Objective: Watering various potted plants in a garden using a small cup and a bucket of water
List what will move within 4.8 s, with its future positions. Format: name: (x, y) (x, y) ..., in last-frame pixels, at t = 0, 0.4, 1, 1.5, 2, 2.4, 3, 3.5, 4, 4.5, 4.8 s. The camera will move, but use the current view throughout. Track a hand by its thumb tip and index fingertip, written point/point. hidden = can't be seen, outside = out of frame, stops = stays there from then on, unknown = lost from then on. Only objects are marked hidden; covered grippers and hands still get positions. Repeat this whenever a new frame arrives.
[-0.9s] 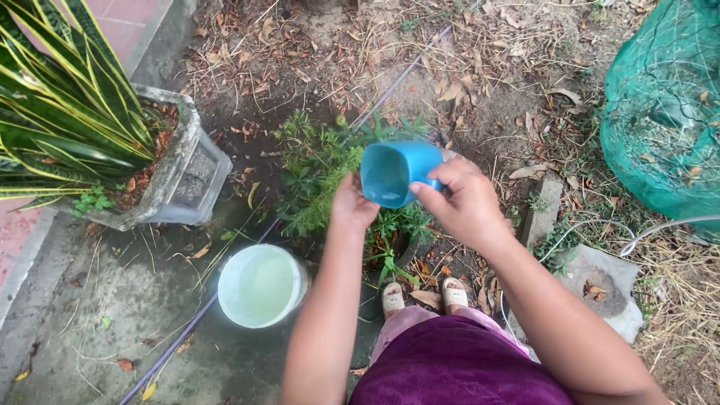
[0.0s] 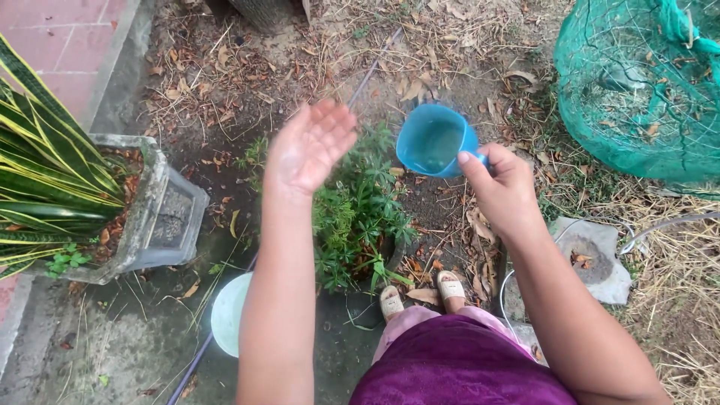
blue plastic cup: (436, 141) (388, 174) (393, 157) (424, 144) (339, 208) (321, 201) (391, 152) (318, 230) (311, 262) (330, 269) (309, 286)
left hand: (304, 105)/(329, 102) (320, 190)/(331, 189) (324, 164)/(341, 161) (318, 138)/(334, 133) (279, 219)/(294, 213) (300, 209)/(307, 206) (250, 150)/(270, 140) (340, 272)/(282, 207) (332, 292)/(285, 238) (353, 300)/(298, 240) (334, 316)/(285, 259)
right hand: (465, 153)/(467, 170) (414, 177)/(422, 197) (421, 168)/(428, 189) (459, 156)/(457, 176) (363, 210)/(372, 224) (344, 206)/(356, 216) (427, 159)/(429, 178) (351, 224)/(355, 239) (341, 208)/(342, 224) (322, 219)/(320, 238) (304, 223)/(325, 240)

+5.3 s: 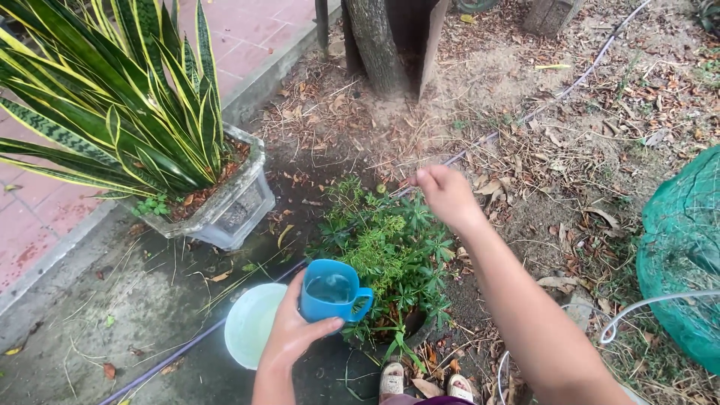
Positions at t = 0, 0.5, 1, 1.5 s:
blue plastic cup: (331, 292) (358, 270) (304, 281) (344, 274)
left hand: (343, 321)/(315, 267) (371, 302)/(341, 241) (318, 309)/(288, 260) (355, 306)/(331, 245)
right hand: (417, 175)/(410, 186) (369, 236)/(359, 254) (428, 161)/(418, 175) (393, 231)/(391, 245)

